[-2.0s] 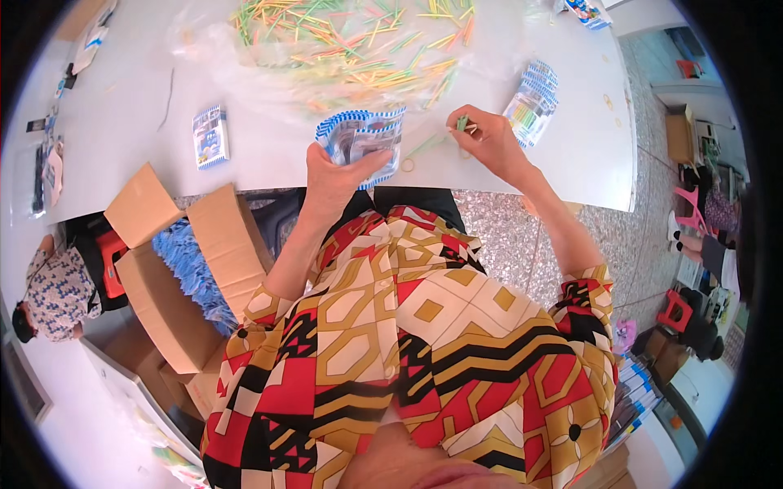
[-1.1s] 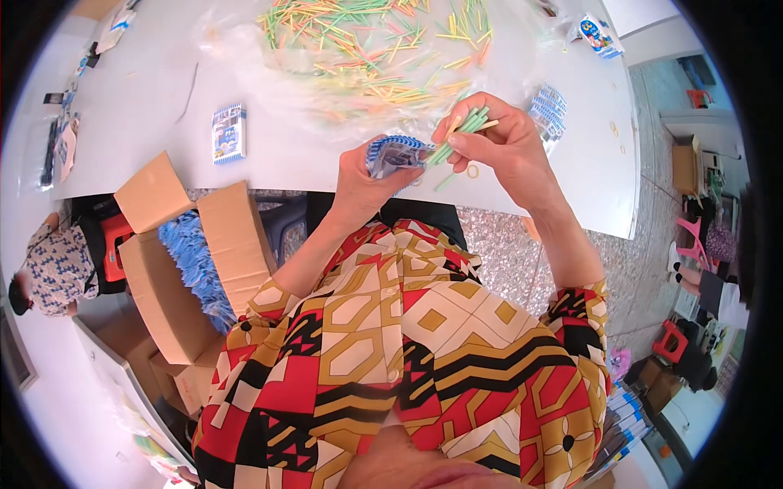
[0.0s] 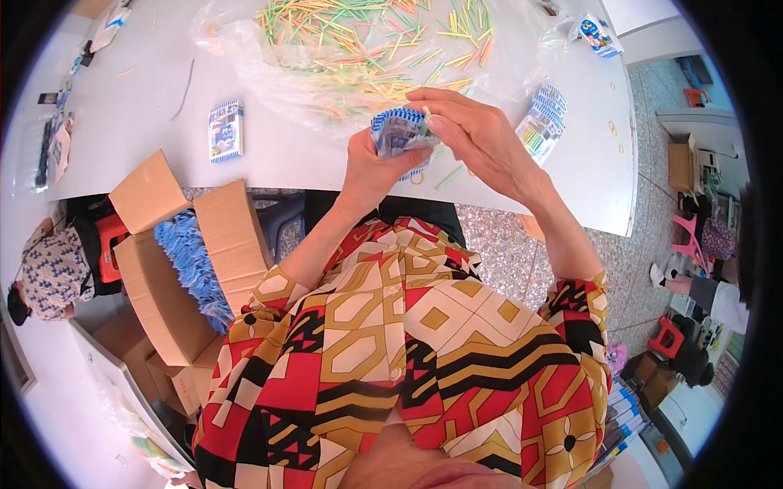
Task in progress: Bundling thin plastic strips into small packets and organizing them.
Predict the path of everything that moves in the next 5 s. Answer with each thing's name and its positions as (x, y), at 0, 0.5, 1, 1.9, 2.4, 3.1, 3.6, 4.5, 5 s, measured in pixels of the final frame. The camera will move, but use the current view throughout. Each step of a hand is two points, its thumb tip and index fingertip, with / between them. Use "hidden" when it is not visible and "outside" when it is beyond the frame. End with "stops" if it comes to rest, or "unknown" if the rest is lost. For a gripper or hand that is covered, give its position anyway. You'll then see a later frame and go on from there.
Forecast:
stack of blue-and-white empty packets: (396, 132) (365, 122) (373, 134) (397, 139) (403, 142) (397, 148) (380, 147) (384, 139) (386, 140)
blue-and-white plastic packet: (420, 137) (393, 128) (403, 140) (423, 141) (423, 144) (422, 151) (416, 151) (422, 140) (426, 140)
bunch of green and yellow plastic strips: (427, 122) (402, 115) (414, 125) hidden hidden hidden hidden hidden hidden
few green and yellow plastic strips: (449, 176) (449, 176) (454, 162) (470, 116) (456, 115) hidden hidden hidden hidden
left hand: (425, 153)/(419, 134) (399, 141)/(386, 115) (407, 150)/(400, 128) (422, 158)/(420, 137) (421, 160)/(417, 143) (423, 165)/(422, 145) (405, 167)/(402, 145) (409, 161)/(402, 139) (417, 157)/(412, 135)
right hand: (436, 120)/(416, 103) (459, 171)/(439, 144) (441, 166)/(432, 154) (458, 129)/(452, 115) (454, 130)/(450, 120) (425, 168)/(396, 118) (486, 85)/(478, 65) (468, 71)/(462, 65) (460, 114)/(456, 107)

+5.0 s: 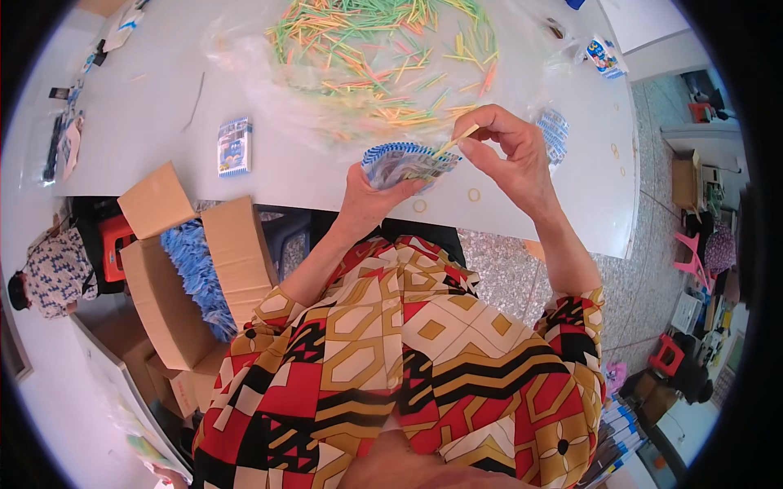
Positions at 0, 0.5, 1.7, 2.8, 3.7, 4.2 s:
stack of blue-and-white empty packets: (391, 165) (388, 168) (375, 168) (367, 162) (353, 158) (355, 163)
blue-and-white plastic packet: (429, 169) (428, 172) (454, 176) (528, 172) stops
blue-and-white plastic packet: hidden hidden hidden (402, 161) (380, 163) (378, 164)
left hand: (420, 184)/(417, 161) (418, 187)/(414, 164) (398, 183)/(396, 158) (395, 176)/(396, 163) (387, 177)/(374, 154) (385, 176)/(377, 159)
right hand: (463, 145)/(460, 137) (458, 145)/(454, 137) (483, 178)/(482, 169) (398, 168)/(403, 159) (401, 169)/(392, 145) (394, 164)/(393, 158)

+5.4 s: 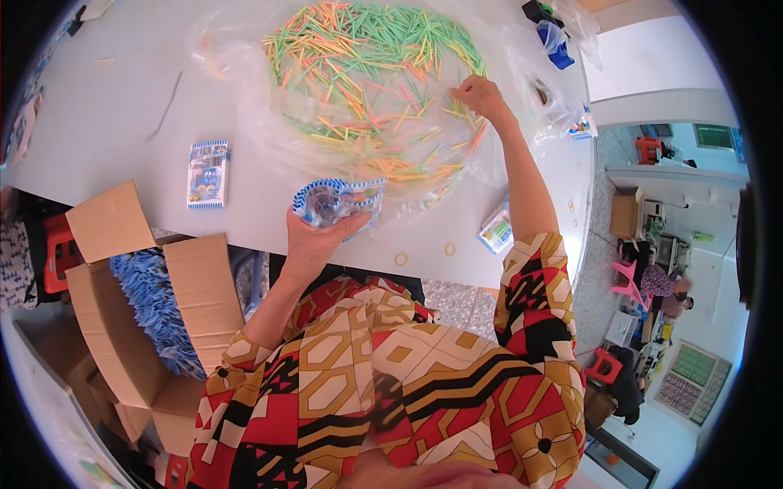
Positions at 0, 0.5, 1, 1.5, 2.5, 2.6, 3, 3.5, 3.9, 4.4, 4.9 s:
stack of blue-and-white empty packets: (323, 203) (312, 205) (312, 202) (314, 211) (357, 206) (359, 206) (358, 204) (345, 204) (336, 204) (336, 204) (353, 202)
blue-and-white plastic packet: (362, 202) (350, 199) (351, 195) (355, 207) (392, 219) (392, 219) (395, 212) (389, 212) (383, 210) (383, 206) (398, 206)
bunch of green and yellow plastic strips: (458, 98) (466, 50) (456, 46) (481, 59) (429, 205) (424, 205) (406, 203) (393, 197) (385, 196) (386, 192) (399, 192)
few colored plastic strips: hidden hidden hidden hidden hidden hidden hidden hidden (414, 75) (447, 90) (431, 178)
left hand: (363, 219)/(350, 195) (352, 216)/(343, 200) (350, 216)/(339, 195) (352, 222)/(345, 207) (384, 225)/(379, 205) (386, 227)/(380, 207) (389, 225)/(383, 205) (379, 226)/(371, 202) (373, 222)/(365, 197) (373, 221)/(365, 195) (385, 221)/(378, 197)
right hand: (450, 92)/(462, 96) (464, 59)/(467, 47) (458, 53)/(458, 44) (469, 58)/(467, 59) (419, 216)/(415, 207) (416, 217)/(411, 208) (413, 212)/(400, 198) (449, 111)/(444, 99) (428, 101)/(415, 93) (440, 94)/(438, 88) (433, 191)/(431, 178)

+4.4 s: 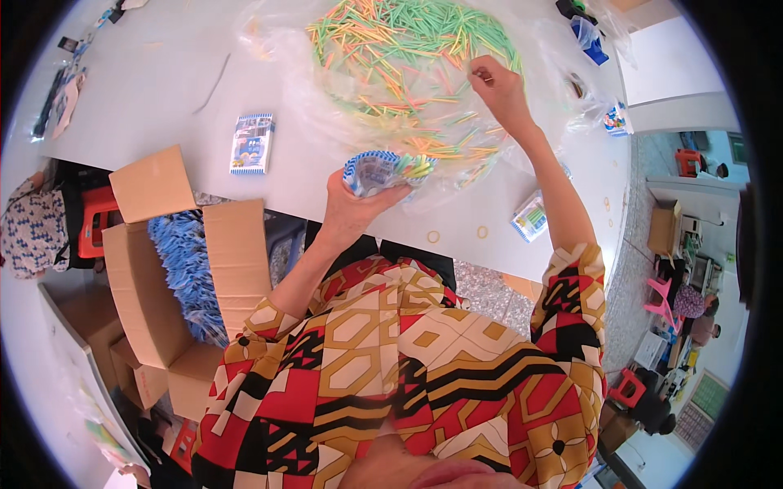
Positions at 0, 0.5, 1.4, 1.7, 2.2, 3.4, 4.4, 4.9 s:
stack of blue-and-white empty packets: (371, 172) (386, 172) (382, 169) (378, 166) (388, 167) (397, 182) (389, 175) (384, 180)
blue-and-white plastic packet: (414, 172) (428, 173) (421, 170) (421, 168) (496, 175) (528, 212) stops
few colored plastic strips: (480, 76) (457, 143) (441, 156) (446, 151) hidden hidden hidden hidden
left hand: (405, 191)/(398, 166) (416, 191)/(411, 169) (413, 190)/(407, 167) (415, 190)/(407, 162) (411, 176)/(415, 168) (420, 200)/(418, 177) (422, 196)/(415, 171) (411, 204)/(402, 183)
right hand: (473, 79)/(471, 74) (459, 155)/(457, 143) (447, 164)/(436, 139) (470, 154)/(452, 132) (521, 175)/(515, 164) (452, 182)/(452, 175) (460, 187)/(463, 165) (444, 209)/(445, 202)

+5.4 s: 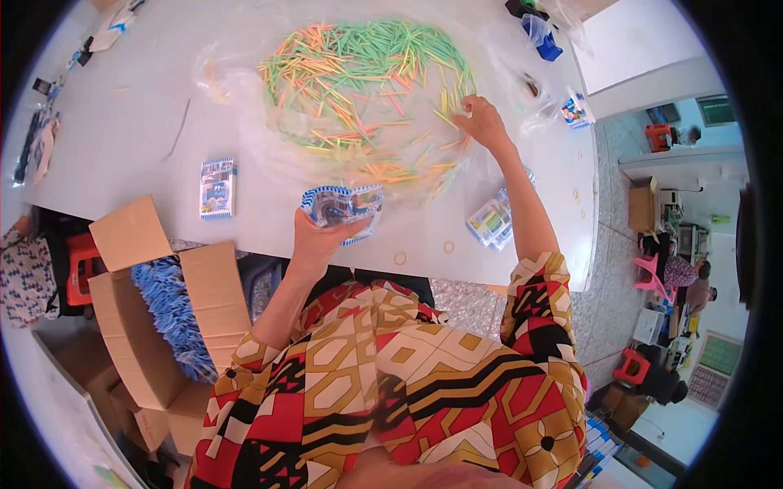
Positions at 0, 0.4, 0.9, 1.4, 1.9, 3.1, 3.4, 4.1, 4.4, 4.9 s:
stack of blue-and-white empty packets: (329, 207) (324, 204) (320, 208) (313, 202) (314, 204) (353, 193) (354, 192) (350, 191) stops
blue-and-white plastic packet: (363, 208) (360, 204) (354, 205) (347, 199) (347, 201) (384, 198) (381, 200) (384, 200) (386, 197) (456, 192)
bunch of mostly green plastic strips: hidden (445, 101) (449, 64) (435, 46) (439, 54) (413, 169) (408, 171) (392, 177) (393, 176) hidden
left hand: (365, 221)/(353, 200) (358, 219)/(346, 196) (354, 220)/(343, 198) (347, 213)/(337, 196) (348, 218)/(337, 198) (382, 211)/(374, 193) (380, 209)/(375, 197) (382, 209)/(375, 189) (385, 212)/(377, 185) (365, 187)/(376, 184)
right hand: (454, 113)/(462, 99) (437, 104)/(451, 103) (448, 73)/(453, 63) (440, 57)/(436, 47) (443, 61)/(444, 58) (396, 191)/(396, 182) (392, 195)/(393, 186) (410, 175)/(389, 148) (422, 174)/(405, 154) (485, 195)/(482, 186)

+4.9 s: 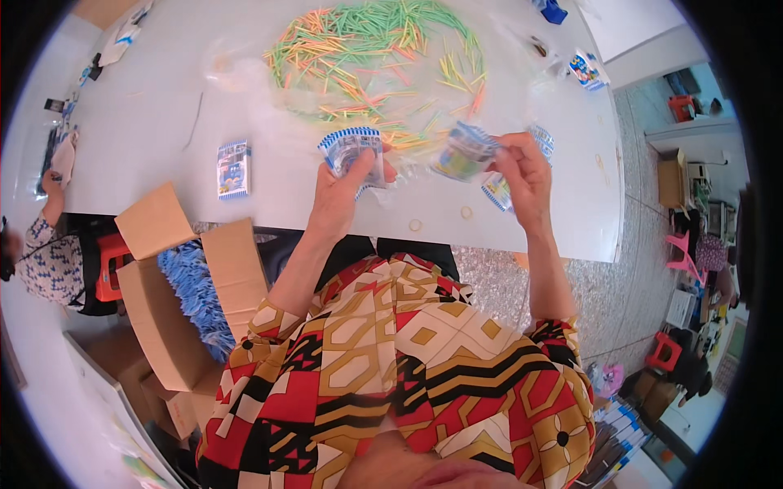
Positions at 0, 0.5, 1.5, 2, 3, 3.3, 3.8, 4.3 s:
stack of blue-and-white empty packets: (351, 154) (372, 158) (359, 168) (359, 167) (315, 165) (316, 162) (321, 167) (335, 170)
blue-and-white plastic packet: (465, 153) (500, 187) stops
blue-and-white plastic packet: hidden hidden (391, 169) (386, 178) (342, 165) (344, 162) (348, 168) (365, 173)
bunch of multicolored plastic strips: hidden hidden hidden hidden (393, 38) (393, 39) (437, 26) (430, 86)
left hand: (369, 152)/(382, 150) (388, 162)/(393, 155) (388, 188)/(381, 164) (387, 185)/(382, 169) (344, 173)/(333, 153) (345, 170)/(336, 151) (350, 175)/(340, 156) (363, 183)/(351, 160)
right hand: (495, 153)/(491, 145) (527, 175)/(534, 161) (413, 167)/(410, 144) (399, 186)/(397, 169) (416, 40)/(395, 35) (412, 42)/(398, 38) (428, 33)/(431, 31) (419, 97)/(430, 93)

